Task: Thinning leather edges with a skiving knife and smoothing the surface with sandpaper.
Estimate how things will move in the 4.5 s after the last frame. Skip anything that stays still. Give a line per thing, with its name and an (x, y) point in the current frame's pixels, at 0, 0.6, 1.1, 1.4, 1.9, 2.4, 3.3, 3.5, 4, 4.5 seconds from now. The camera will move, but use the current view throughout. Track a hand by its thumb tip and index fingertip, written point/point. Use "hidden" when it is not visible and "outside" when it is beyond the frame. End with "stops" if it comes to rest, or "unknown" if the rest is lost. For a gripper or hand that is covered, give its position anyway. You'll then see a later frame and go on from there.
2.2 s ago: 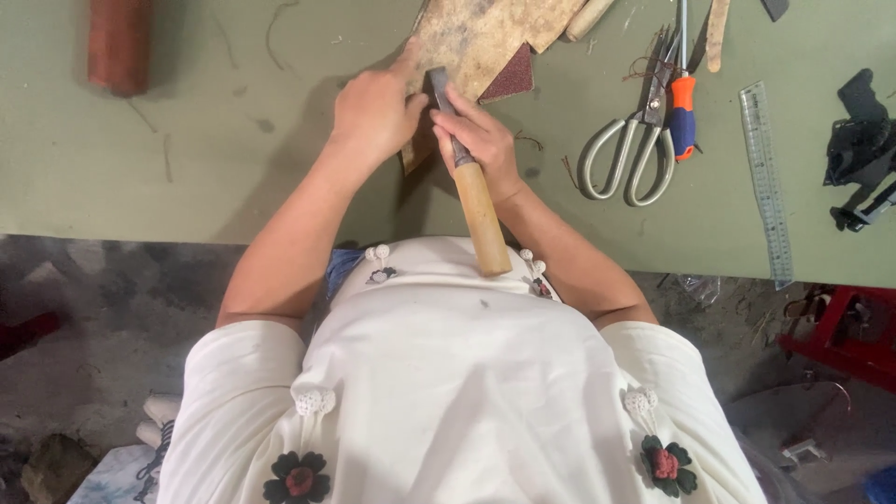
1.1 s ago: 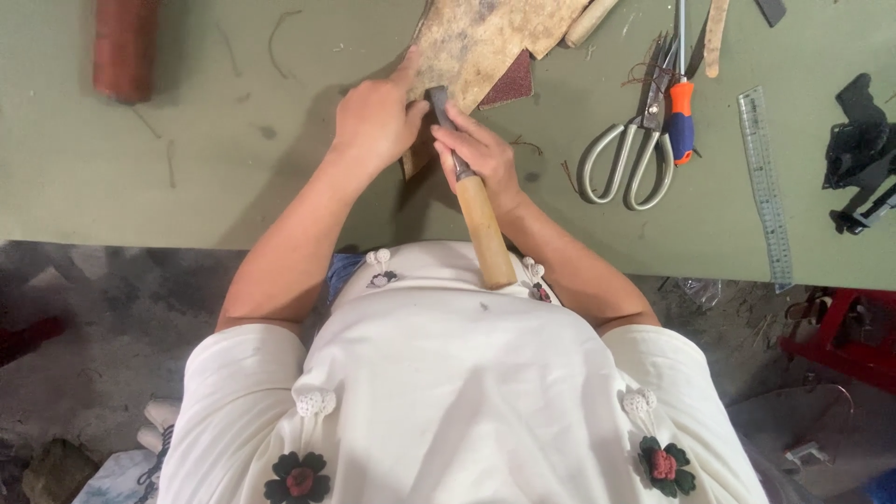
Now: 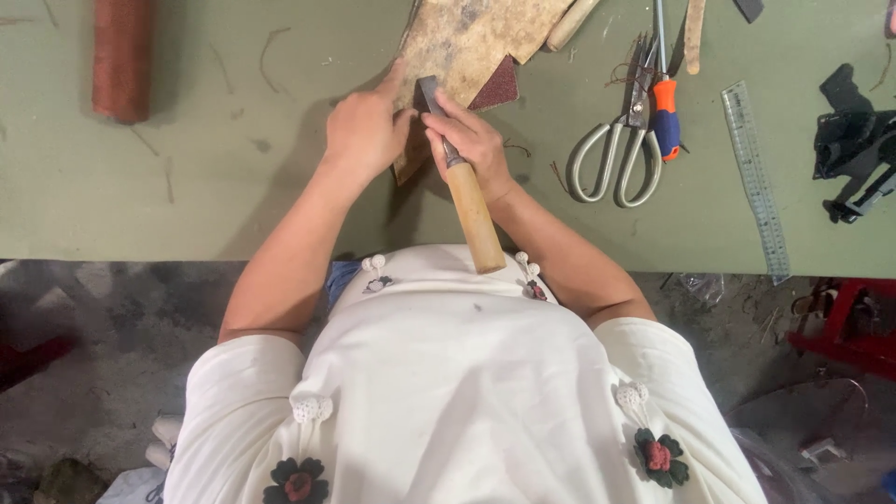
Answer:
wooden-handled skiving knife: (461, 174) (464, 194) (469, 190) (475, 200) (481, 210) (482, 212) (478, 179) (484, 142) (485, 161) (481, 166)
left hand: (406, 113)/(399, 60) (411, 111)/(399, 62) (413, 112)/(398, 63) (413, 110)/(396, 63) (415, 138)/(406, 74) (412, 137)/(413, 82) stops
right hand: (430, 129)/(426, 117) (429, 155)/(426, 142) (434, 153)/(431, 138) (441, 158)/(434, 149) (448, 169)/(438, 163) (442, 172)/(433, 166) (445, 135)/(440, 125) (457, 94)/(450, 82) (456, 114)/(450, 103) (454, 118)/(448, 108)

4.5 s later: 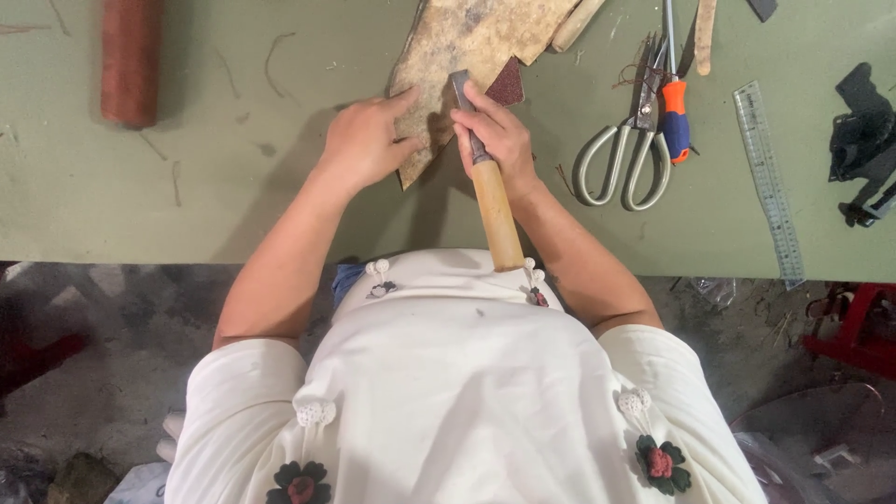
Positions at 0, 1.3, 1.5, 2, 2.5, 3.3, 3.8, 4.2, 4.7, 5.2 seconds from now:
wooden-handled skiving knife: (486, 171) (485, 166) (486, 153) (485, 155) (488, 146) (514, 155) (513, 134) (512, 133) (500, 136) (509, 131)
right hand: (458, 123)/(453, 113) (459, 118)/(454, 108) (460, 104)/(455, 94) (459, 106)/(454, 95) (463, 97)/(456, 85) (471, 98)/(465, 86) (460, 83)/(453, 75) stops

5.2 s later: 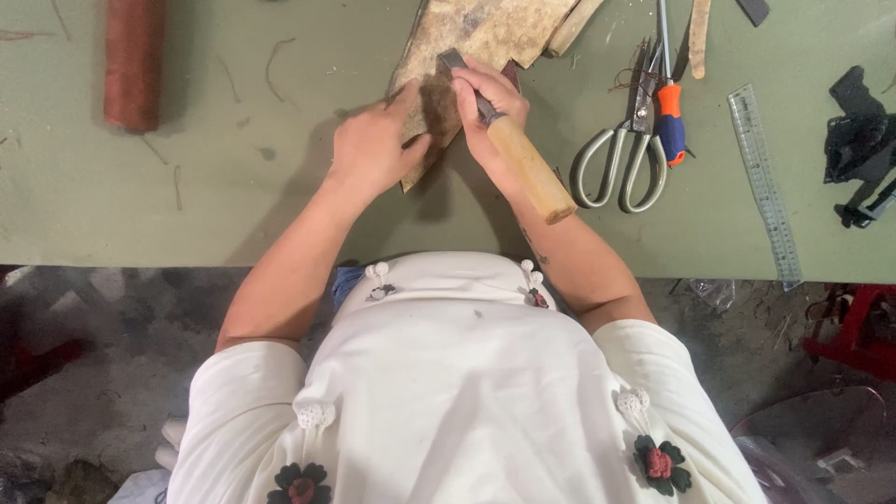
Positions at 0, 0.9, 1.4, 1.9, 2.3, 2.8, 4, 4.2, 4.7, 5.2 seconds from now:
wooden-handled skiving knife: (507, 134) (495, 142) (493, 145) (493, 137) (491, 144) (487, 154) (479, 141) (480, 165) stops
right hand: (460, 83)/(452, 73) (453, 93)/(449, 78) (453, 96)/(448, 83) (453, 88)/(449, 73) (450, 93)/(446, 78) (445, 106)/(443, 92) (442, 87)/(440, 73) (438, 114)/(437, 102) (436, 104)/(435, 98) (439, 105)/(437, 94)

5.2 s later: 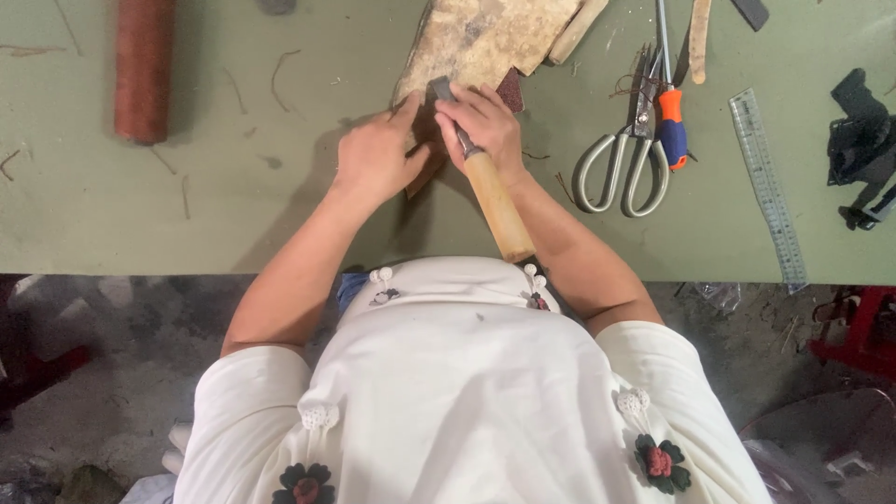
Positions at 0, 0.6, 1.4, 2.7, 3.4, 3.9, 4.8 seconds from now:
wooden-handled skiving knife: (482, 168) (486, 145) (493, 167) (499, 144) (497, 169) (496, 132) (505, 176)
left hand: (426, 147)/(414, 95) (435, 144)/(415, 92) (432, 152)/(418, 113) (431, 148)/(418, 115) (434, 149)/(420, 104) (437, 148)/(421, 120) (435, 149)/(421, 117)
right hand: (441, 115)/(438, 104) (445, 94)/(441, 84) (453, 116)/(448, 108) (463, 89)/(462, 78) (461, 117)/(456, 109) (462, 76)/(456, 68) (462, 122)/(461, 116)

